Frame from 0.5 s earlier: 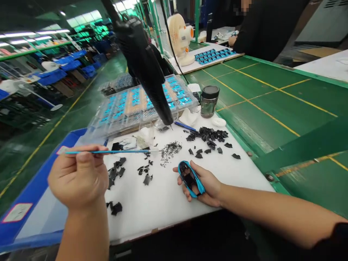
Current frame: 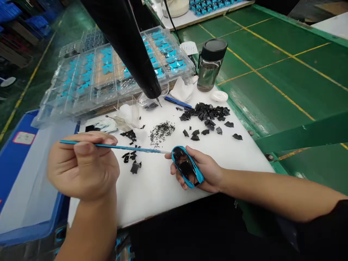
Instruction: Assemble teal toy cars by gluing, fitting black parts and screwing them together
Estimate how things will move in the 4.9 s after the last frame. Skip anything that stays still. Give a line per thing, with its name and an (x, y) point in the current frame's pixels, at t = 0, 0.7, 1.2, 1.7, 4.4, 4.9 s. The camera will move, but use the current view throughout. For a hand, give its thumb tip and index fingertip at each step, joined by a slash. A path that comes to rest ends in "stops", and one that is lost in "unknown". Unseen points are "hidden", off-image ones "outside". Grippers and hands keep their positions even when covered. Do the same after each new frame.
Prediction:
thin blue glue brush: (114, 147) (134, 151) (134, 151) (129, 157) hidden hidden
left hand: (89, 144)/(100, 143) (117, 145)/(121, 145) (121, 149)/(123, 147) (116, 160)/(115, 157) unknown

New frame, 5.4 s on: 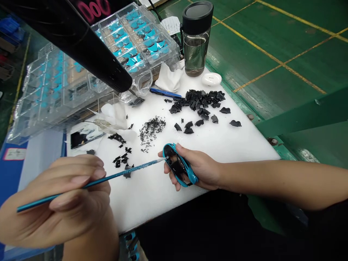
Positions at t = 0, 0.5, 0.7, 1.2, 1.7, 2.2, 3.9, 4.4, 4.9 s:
thin blue glue brush: hidden outside (31, 137) (34, 136) outside (78, 184) hidden (99, 185) (99, 187)

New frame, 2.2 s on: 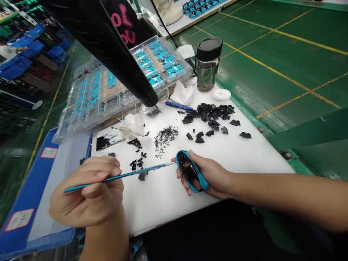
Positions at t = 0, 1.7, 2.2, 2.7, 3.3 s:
thin blue glue brush: (120, 176) hidden (125, 182) stops

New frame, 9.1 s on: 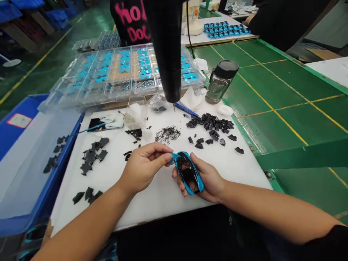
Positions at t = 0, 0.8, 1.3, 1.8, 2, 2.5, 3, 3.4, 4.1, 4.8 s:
teal toy car body: (189, 173) (187, 177) (187, 177) (186, 178) (186, 178) (187, 180) (187, 180) (187, 180) (185, 180) (184, 180)
teal car hood piece: (174, 158) (180, 160) (180, 159) (180, 159) (180, 159) (179, 161) (179, 161) (179, 161) (178, 162) (176, 165)
left hand: (173, 156)/(172, 152) (179, 159)/(180, 161) (177, 158)/(178, 158) (179, 158)/(179, 160) (179, 158)/(178, 162) (181, 160)/(178, 165) (181, 160)/(177, 166) (181, 161)/(177, 165) (179, 160)/(174, 164) (174, 152)/(171, 167)
right hand: (188, 151)/(172, 164) (185, 152)/(169, 169) (184, 153)/(171, 172) (184, 153)/(170, 173) (184, 153)/(172, 177) (184, 154)/(168, 175) (184, 154)/(169, 178) (185, 154)/(173, 184) (177, 181)/(173, 168) (179, 181)/(174, 164)

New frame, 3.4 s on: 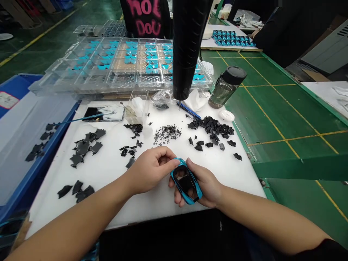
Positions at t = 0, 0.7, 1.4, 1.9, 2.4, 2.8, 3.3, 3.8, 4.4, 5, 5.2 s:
left hand: (182, 162)/(177, 165) (180, 161)/(173, 164) (176, 151)/(171, 167) (177, 154)/(169, 168) (181, 166)/(176, 167) (181, 165)/(174, 167) (178, 159)/(174, 166) (164, 146)/(163, 152) (107, 151)/(105, 153) (121, 155)/(118, 157) (125, 154)/(121, 156)
right hand: (186, 155)/(171, 184) (177, 181)/(172, 167) (178, 182)/(174, 164) (179, 182)/(175, 163) (178, 184)/(174, 163) (177, 183)/(173, 163) (177, 182)/(175, 163) (177, 179)/(175, 159) stops

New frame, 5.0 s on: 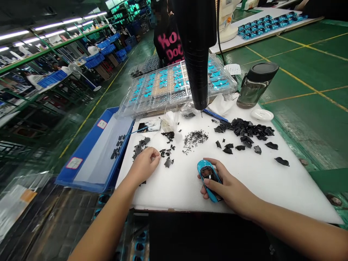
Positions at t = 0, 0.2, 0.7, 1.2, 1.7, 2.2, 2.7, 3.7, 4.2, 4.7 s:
teal car hood piece: (203, 165) (203, 165) (202, 165) (204, 165) (203, 165) (202, 166) (204, 166) (194, 173) stops
small black plastic part: hidden (164, 154) (172, 165) (193, 165) (198, 169) (203, 174) (204, 173) hidden hidden hidden
left hand: (161, 156)/(159, 158) (163, 156)/(161, 157) (168, 172)/(171, 171) (188, 172)/(194, 169) (188, 172)/(197, 165) (196, 175)/(205, 173) (196, 177)/(207, 169) (194, 184)/(194, 158) stops
right hand: (204, 175)/(204, 161) (203, 175)/(203, 161) (203, 177)/(202, 162) (203, 178)/(202, 162) (202, 180)/(202, 163) (202, 182)/(200, 164) (202, 183)/(199, 163) (203, 196)/(198, 170) (202, 195)/(194, 173) (201, 197)/(196, 175)

